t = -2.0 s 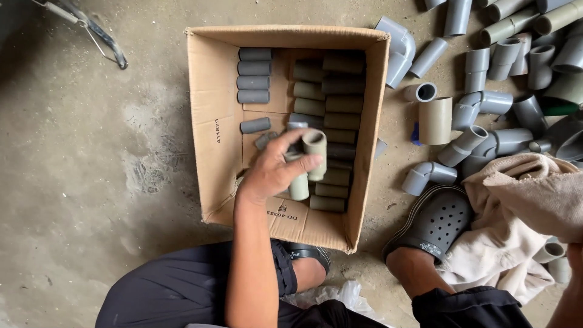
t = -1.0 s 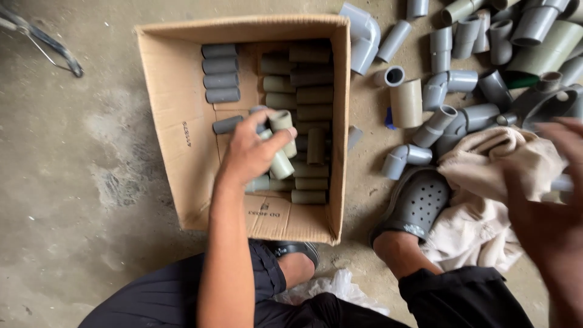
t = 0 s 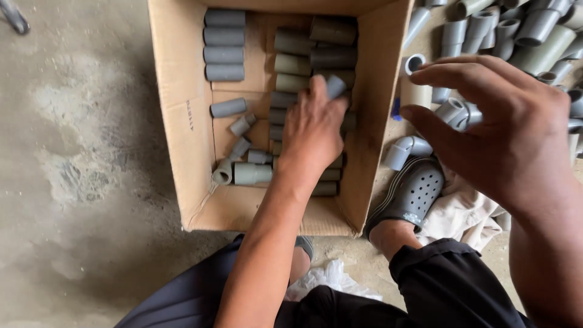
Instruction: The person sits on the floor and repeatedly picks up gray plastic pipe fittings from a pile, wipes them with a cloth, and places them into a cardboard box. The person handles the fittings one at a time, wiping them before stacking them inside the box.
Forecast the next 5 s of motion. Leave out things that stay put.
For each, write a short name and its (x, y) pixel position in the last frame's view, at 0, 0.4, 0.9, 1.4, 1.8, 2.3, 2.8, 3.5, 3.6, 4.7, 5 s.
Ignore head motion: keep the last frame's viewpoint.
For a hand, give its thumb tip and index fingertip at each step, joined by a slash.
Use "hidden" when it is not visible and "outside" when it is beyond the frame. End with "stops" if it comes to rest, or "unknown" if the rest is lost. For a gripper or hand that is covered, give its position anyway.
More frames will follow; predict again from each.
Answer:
beige cloth: (465, 211) (465, 211) (465, 211) (465, 211) (465, 211) (465, 211) (528, 204) outside outside (581, 225) outside
bunch of olive and gray pipe couplings: (328, 96) (313, 86) (323, 76) (340, 72) (332, 68) (335, 60) hidden hidden hidden hidden hidden
short gray pipe coupling: hidden hidden hidden hidden hidden hidden hidden hidden outside (530, 135) (551, 140)
left hand: (320, 120)/(330, 121) (335, 79)/(338, 60) (323, 83)/(326, 66) (316, 73)/(368, 15) (329, 73)/(338, 50) (317, 80)/(301, 60) (337, 71)/(328, 49) (562, 53)/(578, 44) outside (557, 120)/(553, 115) (569, 116)/(565, 129)
right hand: (401, 112)/(415, 79) (455, 117)/(470, 94) (487, 125)/(507, 99) (515, 134)/(533, 112) (530, 135)/(544, 116) (549, 121)/(575, 111) (535, 164)/(542, 155) outside outside (566, 153)/(557, 159) outside

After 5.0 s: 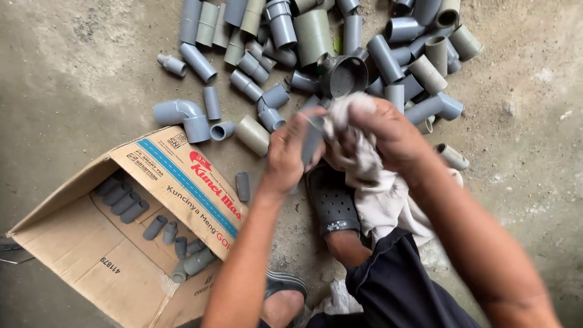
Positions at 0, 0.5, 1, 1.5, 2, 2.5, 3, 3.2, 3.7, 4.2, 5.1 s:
beige cloth: (373, 173) (371, 188) (362, 152) (358, 153) (316, 196) (275, 207) (293, 197) (307, 191) (297, 195) (333, 178) (369, 146)
short gray pipe coupling: (312, 137) (287, 116) (239, 10) (205, 41) (236, 131) (62, 257) (103, 205) (105, 203) (126, 205) (129, 209) (129, 209)
left hand: (296, 118)/(326, 114) (315, 95)/(306, 105) (253, 12)/(238, 8) (217, 21)/(238, 22) (249, 116)/(256, 100) (83, 252)/(71, 246) (111, 223)/(108, 201) (111, 225)/(109, 205) (137, 205)/(124, 204) (33, 198)/(37, 195) (212, 36)/(204, 25)
right hand: (348, 109)/(349, 136) (335, 136)/(335, 149) (378, 116)/(364, 112) (376, 109)/(360, 105) (284, 150)/(303, 163) (321, 147)/(323, 165) (335, 148)/(331, 144) (347, 142)/(344, 145) (343, 144)/(340, 152) (371, 138)/(372, 138) (405, 123)/(407, 116)

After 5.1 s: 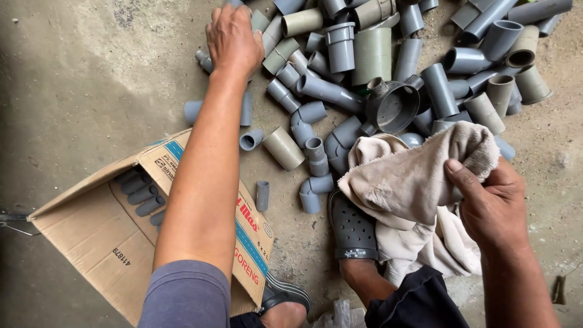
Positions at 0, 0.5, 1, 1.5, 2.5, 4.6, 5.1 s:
beige cloth: (414, 190) (424, 196) (404, 194) (414, 182) (418, 213) (358, 222) (362, 220)
olive pipe coupling: (255, 22) (341, 112) (264, 72) (302, 98) (357, 136) (166, 192) (155, 182)
olive pipe coupling: (302, 22) (302, 22) (302, 22) (314, 8) (375, 115) (174, 173) hidden
left hand: (255, 36)/(248, 24) (330, 99)/(341, 104) (244, 50)/(269, 44) outside (387, 137)/(382, 110) (159, 204)/(137, 190) (127, 204)/(150, 169)
right hand: (453, 165)/(457, 158) (357, 154)/(345, 136) (434, 143)/(424, 162) (482, 130)/(458, 122) (409, 118)/(390, 138) (366, 186)/(362, 162) (380, 183)/(375, 160)

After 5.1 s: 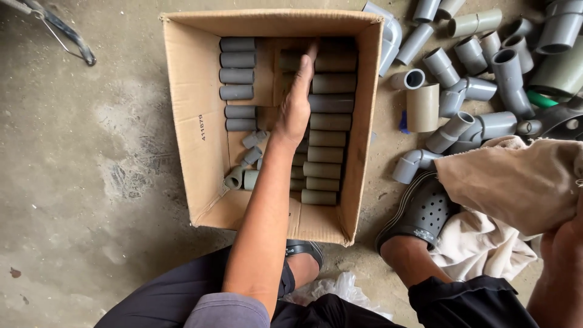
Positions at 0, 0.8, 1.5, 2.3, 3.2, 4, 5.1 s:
beige cloth: (506, 200) (512, 219) (579, 234) (547, 234) (493, 209) (500, 212) (504, 207)
gray pipe coupling: (519, 51) (519, 51) (530, 102) (548, 174) (272, 141) (288, 189) (327, 167)
left hand: (298, 61)/(309, 43) (547, 10)/outside (524, 165)/(515, 155) (569, 169)/(572, 158) (274, 154)/(279, 132) (281, 193)/(281, 177) (312, 176)/(313, 156)
right hand: outside/(562, 151) (529, 227)/(517, 224) (566, 179)/(547, 167) (535, 180)/(516, 185) (549, 179)/(518, 179) (540, 163)/(516, 154) (550, 148)/(545, 149)

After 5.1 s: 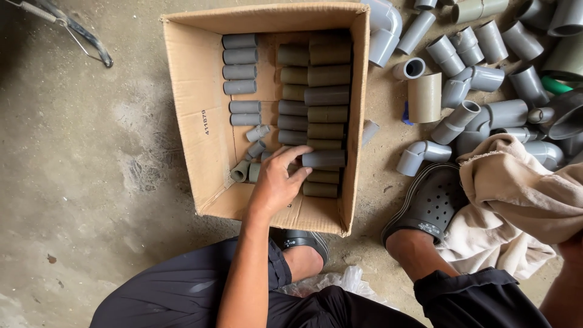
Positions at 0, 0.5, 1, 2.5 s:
beige cloth: (515, 200) (535, 211) (565, 228) (521, 213)
gray pipe coupling: (323, 159) (322, 192) (310, 188) (353, 194)
left hand: (307, 168)/(309, 148) (310, 200)/(308, 175) (308, 182)/(304, 179) (511, 187)/(503, 150)

